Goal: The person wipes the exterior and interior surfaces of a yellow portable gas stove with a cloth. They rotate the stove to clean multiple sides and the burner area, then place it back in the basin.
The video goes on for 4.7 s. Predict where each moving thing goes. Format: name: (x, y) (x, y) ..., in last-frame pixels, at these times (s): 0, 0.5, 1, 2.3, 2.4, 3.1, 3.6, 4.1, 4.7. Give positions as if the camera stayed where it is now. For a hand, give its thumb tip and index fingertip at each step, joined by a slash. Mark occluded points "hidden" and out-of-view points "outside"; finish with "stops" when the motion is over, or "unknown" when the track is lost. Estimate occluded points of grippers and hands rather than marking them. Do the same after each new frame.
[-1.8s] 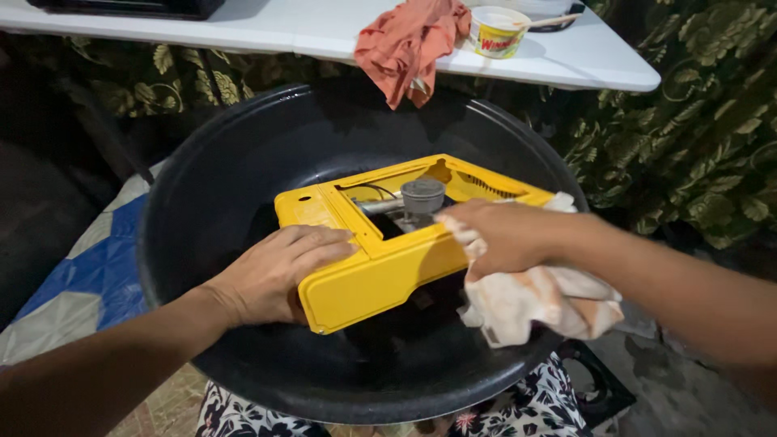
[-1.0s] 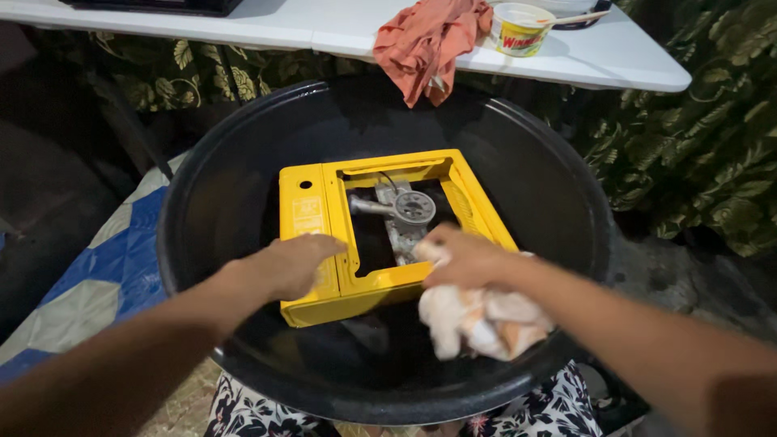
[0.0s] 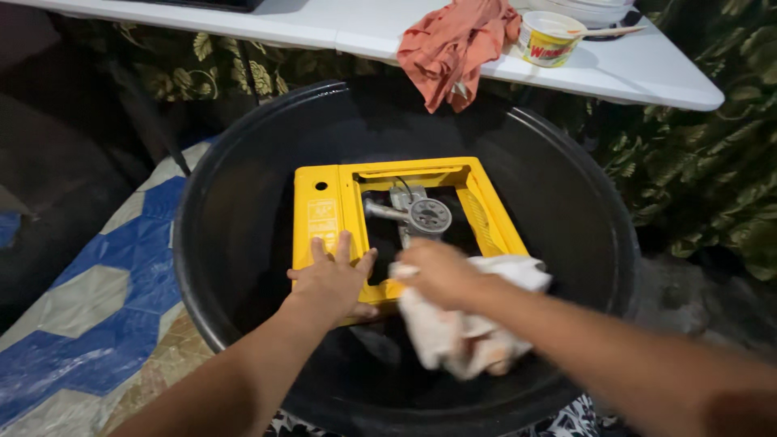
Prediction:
white cloth with orange stains: (467, 316) (495, 312) (425, 289) (421, 296) (422, 294) (421, 296) (432, 283) (435, 275) (437, 274)
left hand: (374, 316)/(371, 251) (359, 323)/(352, 215) (337, 309)/(287, 243) (348, 319)/(294, 245) (350, 318)/(295, 246) (351, 316)/(294, 245) (346, 318)/(333, 235) stops
right hand: (402, 279)/(404, 272) (455, 264)/(459, 253) (356, 265)/(348, 250) (369, 230)/(357, 201) (366, 235)/(357, 199) (363, 238)/(355, 203) (368, 207)/(370, 183) (385, 170)/(387, 168) (395, 191)/(406, 182)

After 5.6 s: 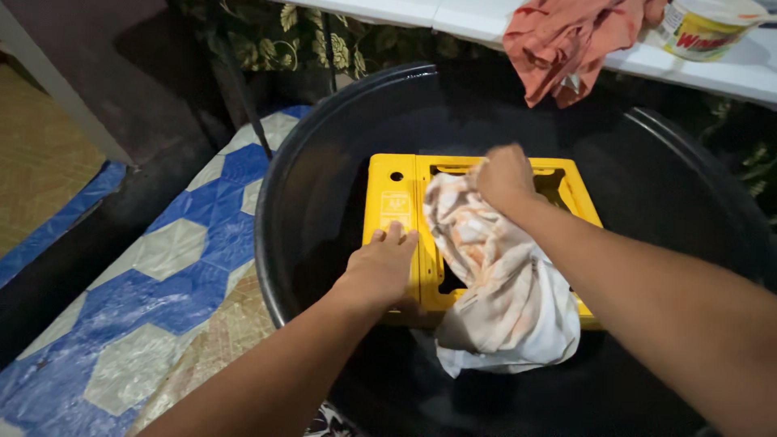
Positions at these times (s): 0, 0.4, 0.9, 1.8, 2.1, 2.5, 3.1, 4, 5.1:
white cloth with orange stains: (503, 282) (505, 270) (492, 273) (590, 289) (602, 298) (561, 319) (574, 320) (578, 317) (593, 326)
left hand: (415, 321)/(413, 232) (419, 318)/(412, 233) (416, 316)/(409, 236) (459, 326)/(444, 239) (457, 325)/(441, 240) (455, 327)/(442, 241) (457, 325)/(442, 240) (456, 321)/(443, 238) (410, 245)/(399, 249)
right hand: (486, 168)/(492, 165) (520, 178)/(526, 176) (454, 165)/(455, 162) (563, 213)/(565, 193) (565, 240)/(560, 225) (470, 279)/(462, 265) (518, 281)/(505, 266) (487, 275)/(469, 275) (595, 289)/(600, 289)

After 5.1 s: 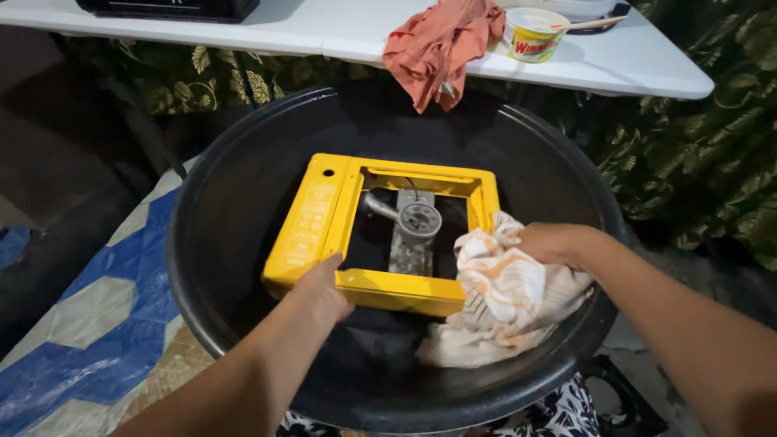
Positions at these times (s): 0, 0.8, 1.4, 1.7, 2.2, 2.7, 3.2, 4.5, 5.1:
white cloth with orange stains: (504, 294) (546, 261) (526, 291) (481, 271) (502, 276) (482, 260) (492, 269) (441, 314) (534, 279)
left hand: (338, 250)/(332, 256) (373, 262)/(368, 267) (354, 230)/(339, 217) (405, 328)/(337, 242) (408, 333)/(339, 247) (375, 322)/(367, 273) (399, 330)/(357, 281) (374, 325)/(363, 268) (362, 342)/(308, 249)
right hand: (498, 260)/(507, 261) (514, 201)/(509, 181) (501, 236)/(509, 230) (442, 227)/(445, 187) (464, 225)/(452, 224) (455, 198)/(451, 182) (468, 213)/(463, 202) (433, 289)/(433, 277) (536, 234)/(541, 216)

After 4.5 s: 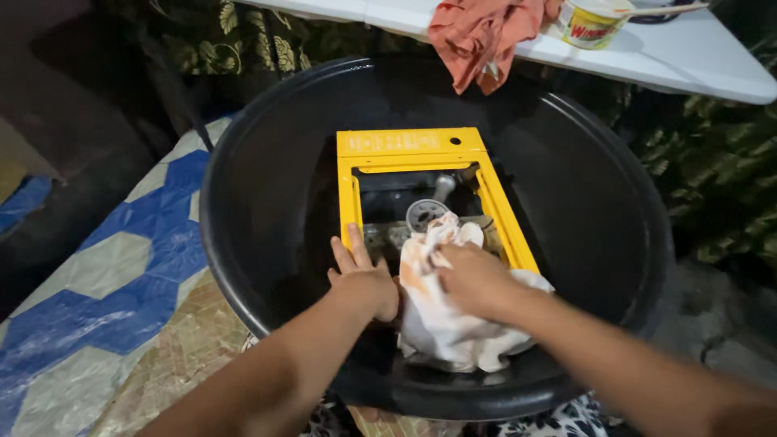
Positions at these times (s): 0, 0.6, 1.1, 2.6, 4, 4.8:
white cloth with orange stains: (455, 303) (553, 275) (494, 304) (411, 296) (408, 297) (399, 270)
left hand: (388, 310)/(379, 252) (378, 327)/(326, 228) (379, 328)/(330, 233) (354, 321)/(363, 308) (350, 321)/(328, 240) (371, 319)/(357, 275)
right hand: (449, 277)/(449, 265) (561, 230)/(566, 211) (469, 297)/(441, 279) (364, 234)/(367, 229) (350, 226)/(348, 221) (320, 180)/(323, 161)

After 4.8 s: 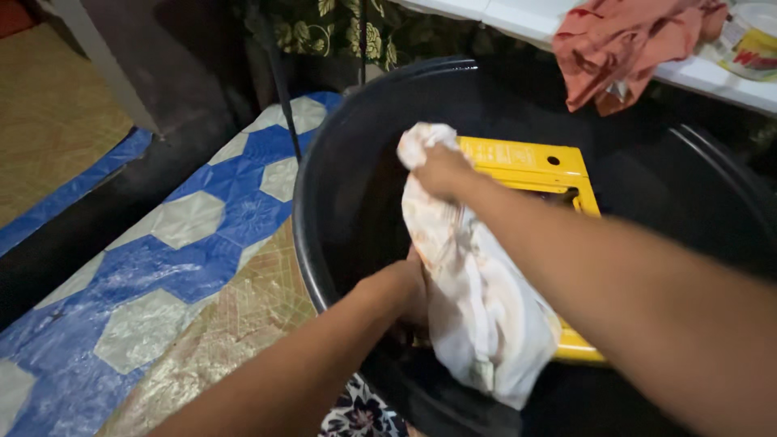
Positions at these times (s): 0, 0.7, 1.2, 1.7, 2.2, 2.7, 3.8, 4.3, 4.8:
white cloth with orange stains: (474, 279) (476, 287) (472, 290) (611, 327) (579, 335) (636, 330) (594, 274) (606, 280) (600, 279)
left hand: (446, 328)/(434, 278) (436, 338)/(433, 310) (429, 331)/(429, 320) (430, 332)/(415, 297) (444, 307)/(438, 301) (483, 307)/(423, 204) (485, 313)/(420, 210) stops
right hand: (409, 171)/(413, 152) (411, 213)/(403, 185) (405, 222)/(395, 203) (574, 346)/(523, 330) (482, 344)/(465, 319) (615, 294)/(611, 280) (561, 187)/(569, 165) (573, 189)/(580, 173) (584, 184)/(596, 177)

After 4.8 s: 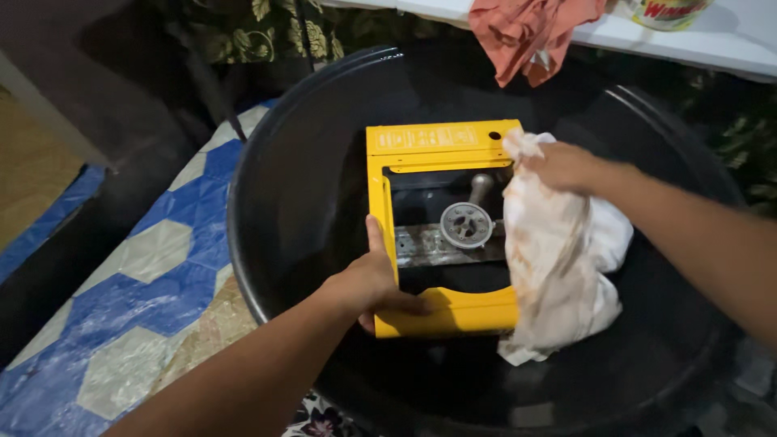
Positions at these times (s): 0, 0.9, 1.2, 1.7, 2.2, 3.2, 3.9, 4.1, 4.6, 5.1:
yellow portable gas stove: (452, 225) (457, 222) (454, 218) (449, 214) (441, 217) (445, 221) (448, 221) (446, 217) (443, 220) (457, 192)
white cloth with orange stains: (559, 255) (576, 298) (552, 316) (544, 292) (497, 335) (575, 249) (533, 283) (488, 305) (633, 239) (432, 318)
left hand: (429, 311)/(357, 219) (433, 296)/(355, 218) (382, 258)/(370, 223) (420, 271)/(371, 233) (393, 253)/(319, 190) (407, 260)/(332, 243) (405, 257)/(329, 242) (408, 256)/(325, 232) (462, 316)/(466, 280) (495, 225)/(458, 219)
right hand: (529, 164)/(542, 154) (545, 248)/(567, 245) (530, 265)/(542, 271) (579, 219)/(601, 213) (531, 328)/(512, 316) (583, 181)/(575, 166) (587, 233)/(570, 221) (500, 299)/(481, 291) (750, 196)/(772, 166) (479, 319)/(471, 260)

